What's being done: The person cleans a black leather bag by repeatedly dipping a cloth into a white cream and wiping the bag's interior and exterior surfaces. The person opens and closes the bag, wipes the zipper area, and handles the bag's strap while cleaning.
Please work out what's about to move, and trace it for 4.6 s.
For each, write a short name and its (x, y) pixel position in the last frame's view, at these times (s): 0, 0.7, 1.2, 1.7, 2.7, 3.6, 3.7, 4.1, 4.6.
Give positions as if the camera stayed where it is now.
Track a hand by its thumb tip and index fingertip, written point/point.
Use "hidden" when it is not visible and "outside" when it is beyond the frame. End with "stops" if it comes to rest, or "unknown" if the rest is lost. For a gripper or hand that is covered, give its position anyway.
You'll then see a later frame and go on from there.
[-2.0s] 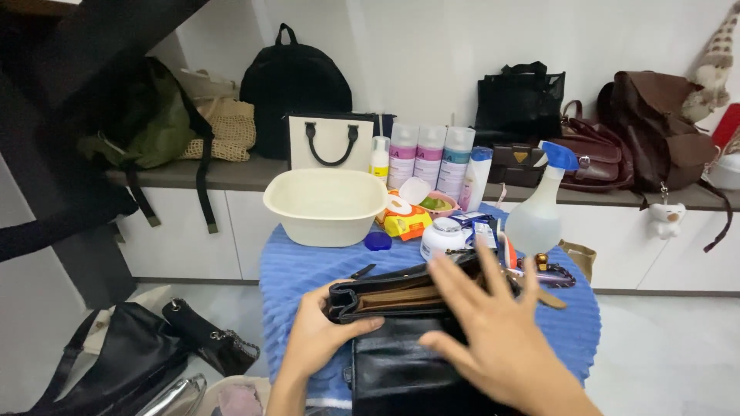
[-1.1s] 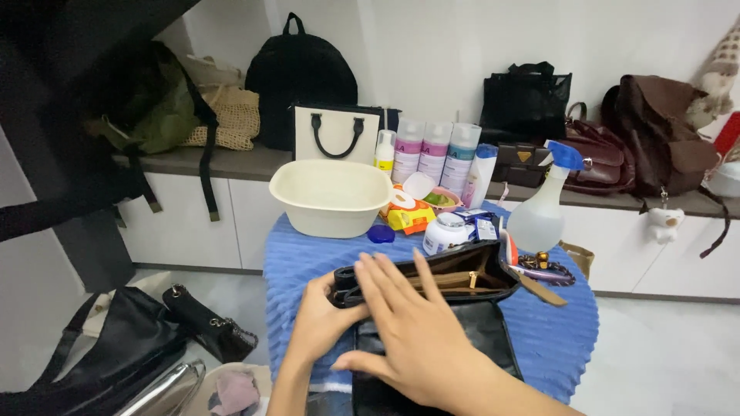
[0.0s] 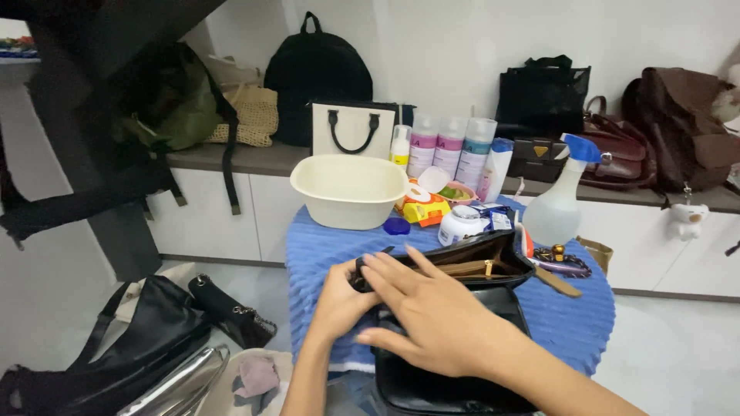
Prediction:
black leather flap handbag: (462, 300) (476, 288) (446, 305) (446, 309) (445, 313) (470, 298) (472, 302) (421, 310) (473, 307)
left hand: (388, 289)/(376, 285) (397, 283)/(394, 272) (399, 290)/(390, 272) (401, 297)/(390, 278) (411, 299)/(398, 271) (390, 291)/(385, 280) (381, 286)/(378, 285) (403, 297)/(400, 269) (396, 291)/(384, 285)
right hand: (360, 341)/(364, 268) (379, 329)/(368, 260) (377, 290)/(377, 249) (357, 279)/(368, 271) (352, 260)/(368, 268) (368, 335)/(366, 268) (359, 342)/(355, 272) (403, 335)/(407, 263) (373, 363)/(377, 270)

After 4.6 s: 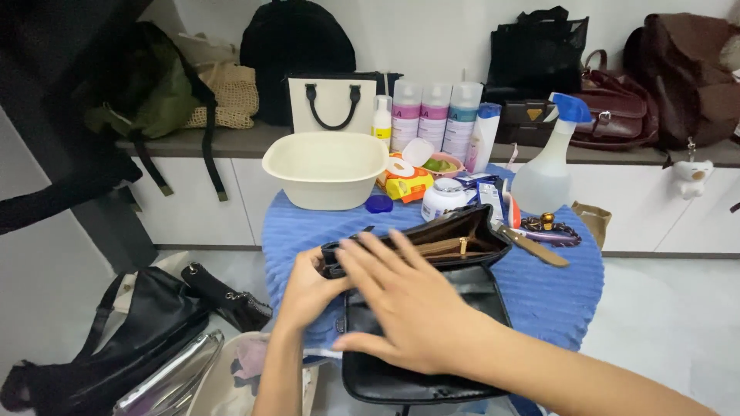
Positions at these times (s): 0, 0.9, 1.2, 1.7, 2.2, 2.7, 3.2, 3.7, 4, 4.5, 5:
black leather flap handbag: (445, 283) (418, 290) (415, 287) (407, 283) (405, 287) (410, 286) (411, 283) (427, 277) (436, 272) (439, 277) (374, 290)
left hand: (366, 272)/(353, 267) (371, 278)/(359, 265) (370, 280)/(362, 257) (362, 291)/(351, 259) (361, 291)/(350, 257) (361, 290)/(347, 254) (369, 279)/(362, 247) (360, 275)/(349, 264) (355, 279)/(346, 269) (361, 274)/(351, 262) (368, 281)/(361, 255)
right hand: (333, 349)/(338, 252) (478, 311)/(468, 251) (503, 173)/(497, 176) (423, 197)/(432, 193) (430, 201)/(438, 192) (443, 176)/(446, 177) (429, 199)/(418, 190) (322, 317)/(330, 240) (330, 328)/(316, 260) (323, 321)/(329, 240) (337, 338)/(359, 228)

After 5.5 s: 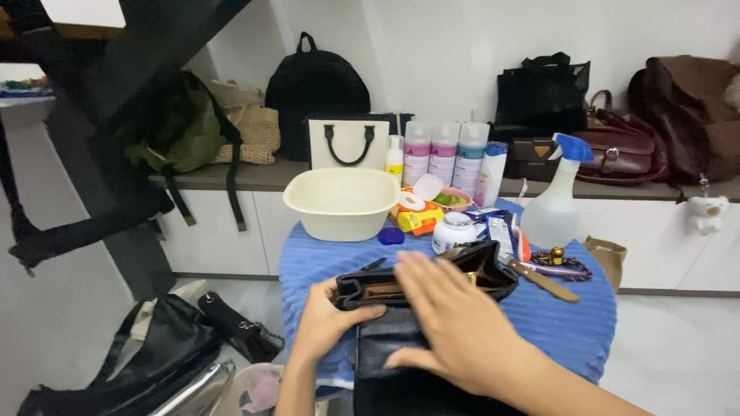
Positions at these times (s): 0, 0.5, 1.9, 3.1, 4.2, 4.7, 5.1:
black leather flap handbag: (407, 320) (446, 311) (427, 289) (420, 293) (427, 294) (422, 289) (427, 285)
left hand: (384, 310)/(378, 284) (380, 305)/(370, 291) (380, 256)/(370, 249) (375, 278)/(362, 256) (381, 278)/(372, 265) (381, 278)/(373, 268) (383, 280)/(372, 271)
right hand: (382, 366)/(396, 267) (361, 394)/(369, 288) (385, 261)/(408, 187) (345, 267)/(381, 256) (366, 265)/(372, 254) (409, 254)/(406, 238) (447, 247)/(440, 216)

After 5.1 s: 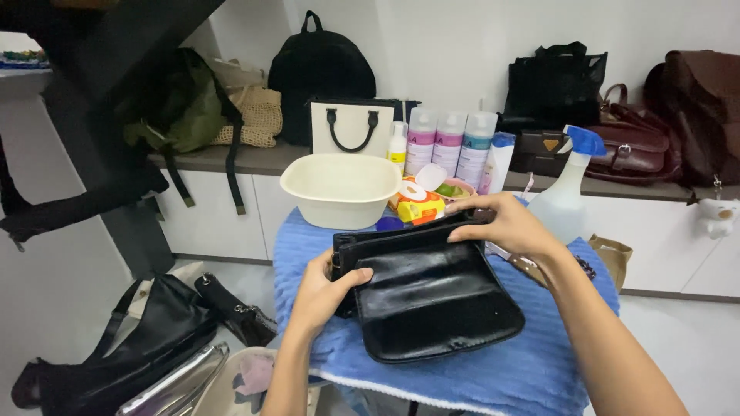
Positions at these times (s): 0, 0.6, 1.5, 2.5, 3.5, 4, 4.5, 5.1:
black leather flap handbag: (422, 280) (421, 290) (419, 293) (419, 290) (422, 287) (423, 281) (417, 295) (417, 290)
right hand: (445, 241)/(439, 208) (475, 193)/(458, 216) (470, 236)/(474, 229) (493, 205)/(487, 201) (473, 251)/(473, 232) (432, 248)/(458, 170) (356, 261)/(364, 177) (475, 267)/(448, 245)

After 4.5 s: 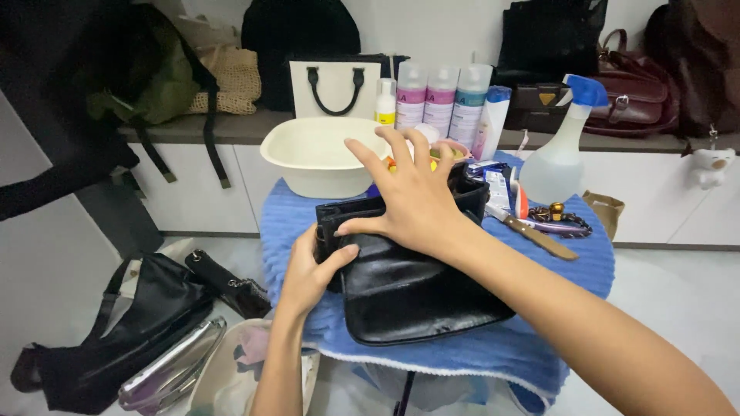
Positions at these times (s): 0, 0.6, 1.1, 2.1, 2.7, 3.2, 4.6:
black leather flap handbag: (410, 263) (410, 258) (411, 263) (409, 257) (406, 265) (410, 250) (401, 249)
right hand: (344, 232)/(349, 140) (470, 231)/(442, 210) (348, 233)/(304, 223) (393, 220)/(393, 147) (328, 243)/(318, 191) (457, 202)/(453, 164) (403, 251)/(460, 207)

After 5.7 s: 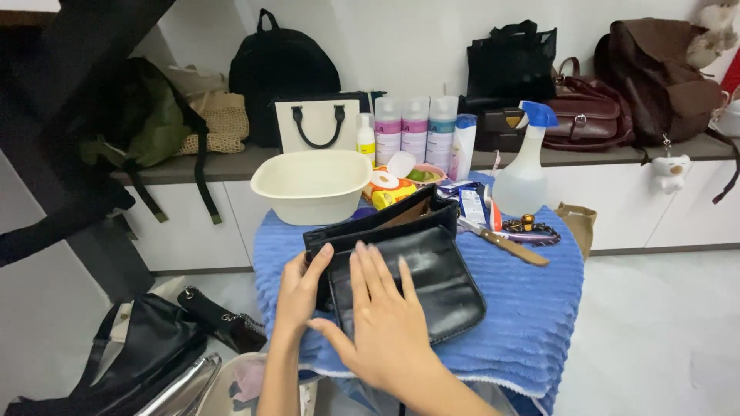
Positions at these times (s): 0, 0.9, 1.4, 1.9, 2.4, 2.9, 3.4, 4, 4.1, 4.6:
black leather flap handbag: (395, 257) (386, 267) (397, 257) (388, 269) (389, 268) stops
left hand: (329, 247)/(327, 269) (333, 249)/(334, 273) (334, 248)/(325, 271) (335, 250)/(327, 273) (333, 248)/(329, 271) (331, 245)/(325, 271) (327, 245)/(333, 266) (328, 244)/(332, 268) (328, 244)/(337, 258) (331, 244)/(324, 272)
right hand: (314, 321)/(353, 253) (395, 265)/(435, 226) (328, 343)/(361, 253) (381, 283)/(436, 229) (378, 294)/(425, 235) (437, 197)/(435, 181) (440, 217)/(440, 205) (451, 196)/(455, 181) (459, 194)/(460, 181) (495, 272)/(444, 241)

